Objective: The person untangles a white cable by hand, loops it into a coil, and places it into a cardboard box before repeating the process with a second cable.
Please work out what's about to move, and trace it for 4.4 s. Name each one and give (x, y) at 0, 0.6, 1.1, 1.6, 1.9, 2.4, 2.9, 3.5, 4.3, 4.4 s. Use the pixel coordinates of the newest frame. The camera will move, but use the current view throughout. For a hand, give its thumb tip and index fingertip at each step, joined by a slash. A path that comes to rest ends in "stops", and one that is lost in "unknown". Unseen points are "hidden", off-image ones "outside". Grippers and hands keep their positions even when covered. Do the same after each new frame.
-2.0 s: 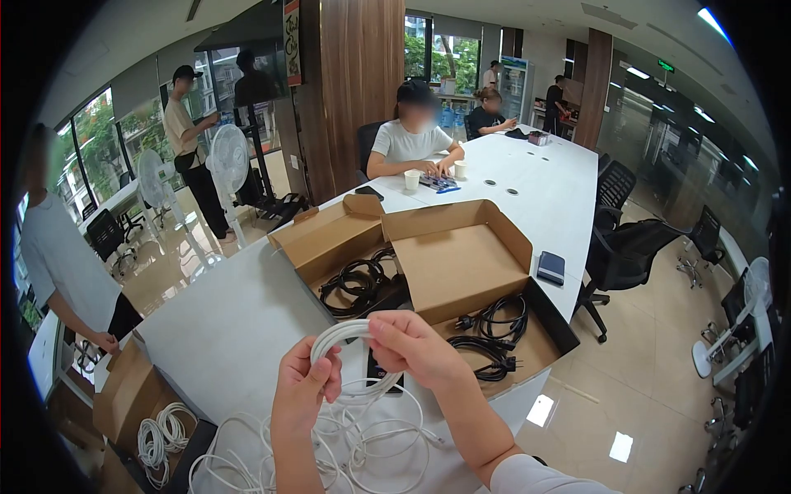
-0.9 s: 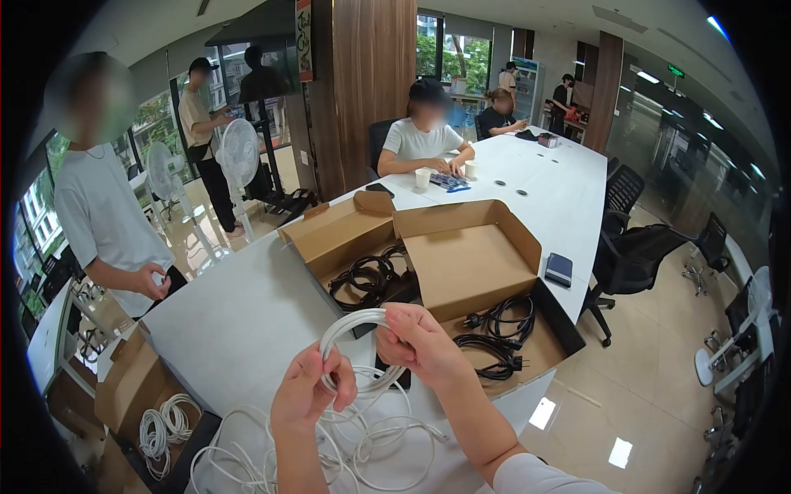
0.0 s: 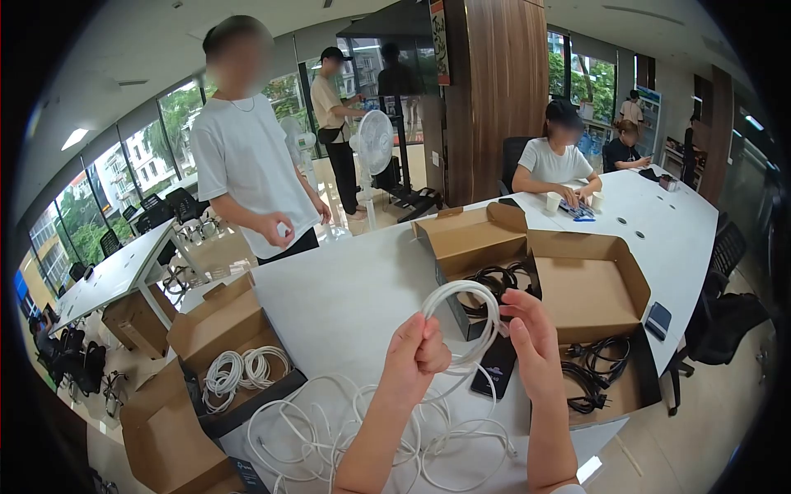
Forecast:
white network cable: (460, 324) (419, 312) (357, 305) (348, 310) (388, 323) (459, 351) (466, 353) (474, 349) stops
left hand: (413, 311)/(426, 340) (368, 310)/(386, 332) (301, 313)/(317, 331) (285, 319)/(299, 338) (318, 311)/(327, 334) (398, 323)/(402, 354) (417, 332)/(420, 361) (424, 324)/(433, 352) (443, 332)/(452, 348) (451, 337)/(459, 352)
right hand: (514, 318)/(511, 295) (437, 380)/(453, 351) (471, 370)/(460, 355) (470, 350)/(469, 345) (495, 333)/(483, 315) (529, 335)/(503, 302) (487, 353)/(487, 317) (492, 346)/(489, 312) (489, 341)/(488, 317) (489, 337)/(488, 314)

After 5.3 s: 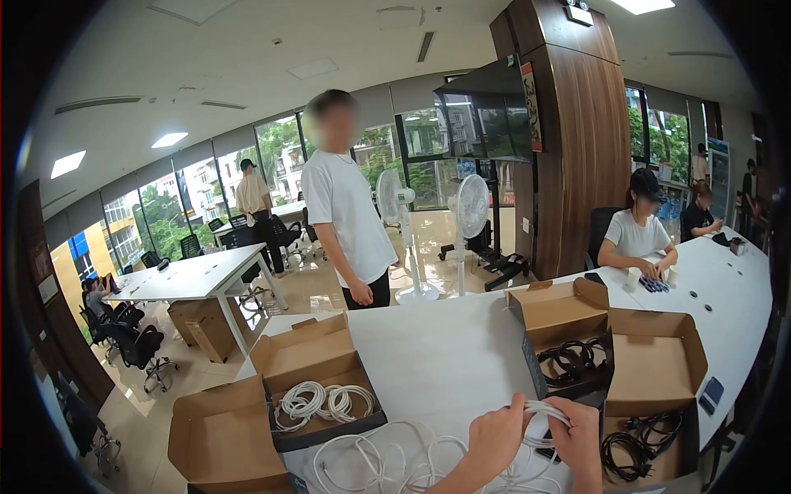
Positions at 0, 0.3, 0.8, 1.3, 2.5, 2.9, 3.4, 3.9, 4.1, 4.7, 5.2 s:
white network cable: (540, 425) (532, 430) (548, 432) (573, 430) (554, 430) (558, 431) (553, 430) (553, 427) (556, 420) (509, 381) (504, 383)
left hand: (527, 415)/(518, 407) (520, 422)/(512, 414) (541, 434)/(559, 424) (564, 428)/(565, 434) (549, 422)/(563, 418) (551, 421)/(564, 429) (552, 421)/(569, 421) (551, 417)/(552, 432) (542, 410)/(544, 422) (462, 379)/(476, 394) (451, 379)/(467, 393)
right hand: (551, 418)/(550, 404) (544, 427)/(538, 412) (556, 431)/(551, 411) (575, 432)/(573, 416) (569, 422)/(558, 411) (577, 418)/(560, 413) (579, 415)/(561, 414) (578, 412)/(562, 403) (574, 416)/(574, 393) (508, 453)/(511, 420) (538, 413)/(538, 392)

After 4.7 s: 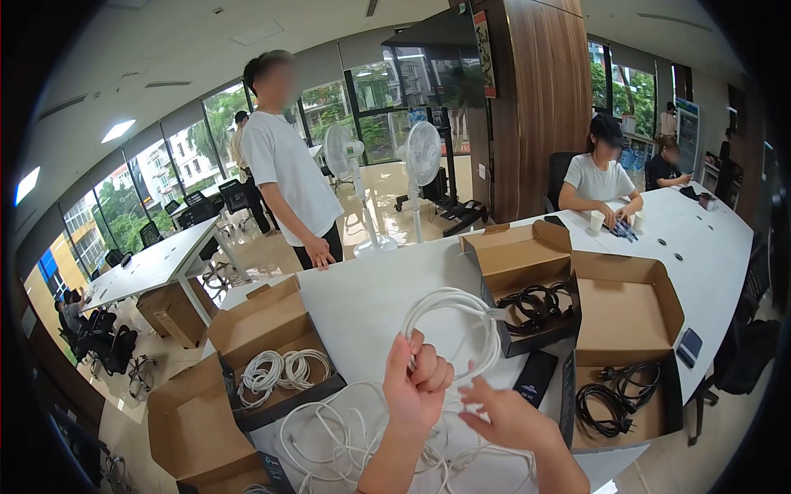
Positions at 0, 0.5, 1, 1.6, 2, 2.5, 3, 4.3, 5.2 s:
white network cable: (451, 336) (449, 338) (428, 332) (306, 361) (329, 350) (397, 322) (361, 330) (275, 360) (284, 357)
left hand: (396, 336)/(414, 353) (382, 336)/(402, 352) (366, 336)/(385, 348) (241, 401)/(260, 407) (239, 387)/(255, 406) (343, 334)/(353, 354) (316, 340)/(324, 356) (228, 400)/(250, 404) (249, 404)/(272, 400)
right hand: (467, 416)/(466, 378) (495, 370)/(493, 346) (522, 345)/(513, 345) (606, 316)/(602, 301) (644, 320)/(647, 303) (577, 322)/(568, 306) (514, 355)/(506, 340) (561, 318)/(565, 325) (520, 356)/(515, 332)

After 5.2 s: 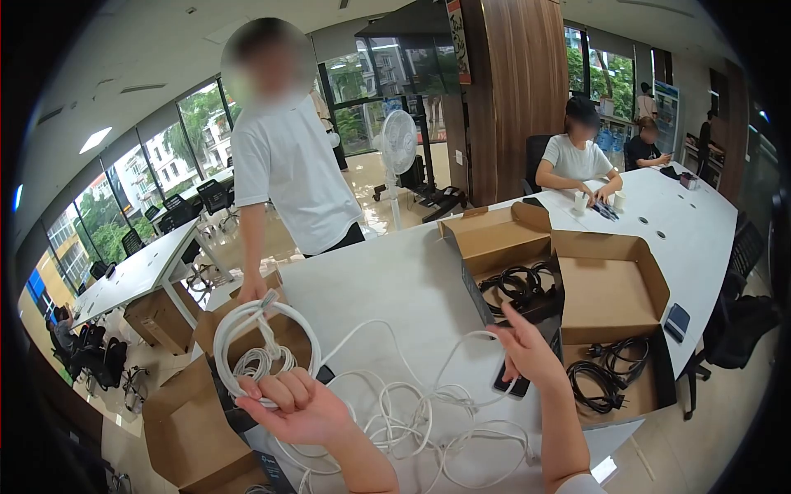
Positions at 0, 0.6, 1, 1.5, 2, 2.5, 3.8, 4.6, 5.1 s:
white network cable: (267, 350) (254, 353) (295, 327) (467, 313) (475, 311) (395, 297) (430, 300) (446, 301) (464, 307)
left hand: (235, 399)/(257, 393) (234, 405)/(254, 390) (285, 362)/(304, 355) (470, 323)/(453, 335) (477, 323)/(459, 340) (407, 308)/(406, 325) (434, 309)/(430, 332) (464, 321)/(450, 334) (483, 327)/(471, 336)
right hand: (504, 335)/(498, 312) (509, 354)/(474, 334) (531, 333)/(492, 320) (581, 310)/(580, 297) (619, 312)/(621, 299) (512, 337)/(524, 286) (500, 342)/(493, 329) (500, 343)/(498, 321) (490, 347)/(505, 328)

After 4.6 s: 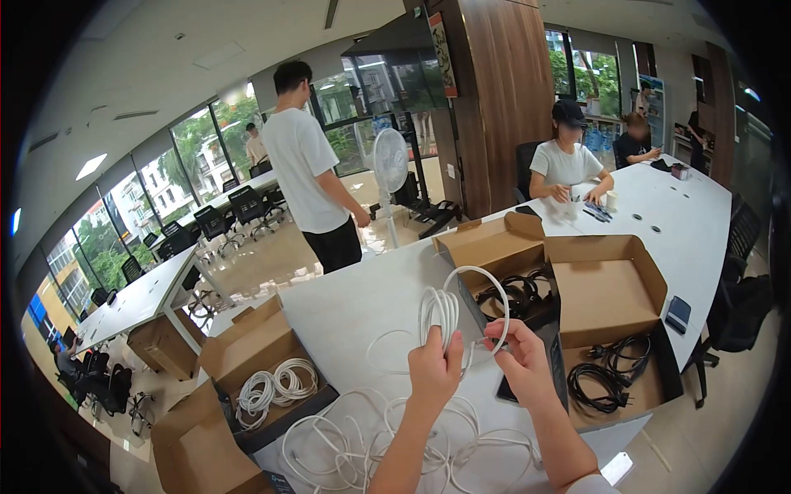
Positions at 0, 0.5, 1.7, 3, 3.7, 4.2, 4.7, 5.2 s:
white network cable: (440, 316) (457, 321) (414, 318) (305, 353) (328, 347) (410, 352) (456, 358) (478, 370)
left hand: (458, 334)/(446, 348) (477, 339)/(466, 348) (398, 331)/(412, 346) (271, 397)/(305, 392) (286, 391)/(321, 392) (352, 397)/(389, 400) (391, 353)/(411, 382) (476, 364)/(479, 376)
right hand: (495, 354)/(491, 332) (485, 358)/(498, 338) (505, 363)/(504, 319) (528, 338)/(498, 352) (494, 441)/(462, 428) (471, 407)/(456, 356) (537, 324)/(515, 294) (527, 341)/(511, 315)

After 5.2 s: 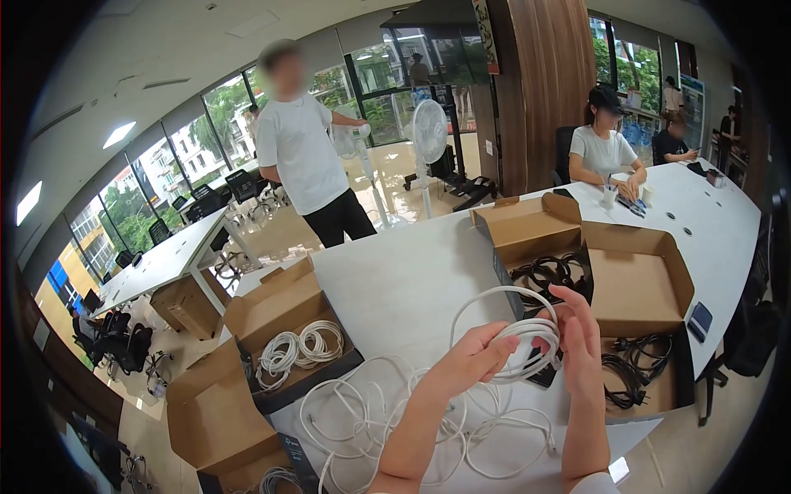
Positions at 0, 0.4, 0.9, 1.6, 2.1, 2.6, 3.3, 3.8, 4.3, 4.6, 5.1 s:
white network cable: (517, 342) (498, 336) (505, 329) (513, 332) (516, 348) (528, 347) (449, 303) (421, 315) (438, 312) (470, 313) (522, 333)
left hand: (515, 335)/(515, 349) (521, 345)/(502, 327) (522, 329)/(505, 317) (495, 318)/(496, 295) (514, 352)/(518, 346) (498, 321)/(495, 358) (396, 310)/(422, 337) (361, 337)/(395, 359) (373, 314)/(394, 337) (407, 301)/(423, 328) (468, 306)/(476, 344)
right hand: (569, 316)/(554, 289) (531, 341)/(520, 322) (533, 330)/(525, 326) (520, 341)/(518, 327) (532, 346)/(529, 333) (549, 328)/(538, 314) (474, 387)/(462, 359) (507, 343)/(482, 328) (552, 306)/(536, 289) (567, 302)/(551, 289) (565, 315)/(544, 299)

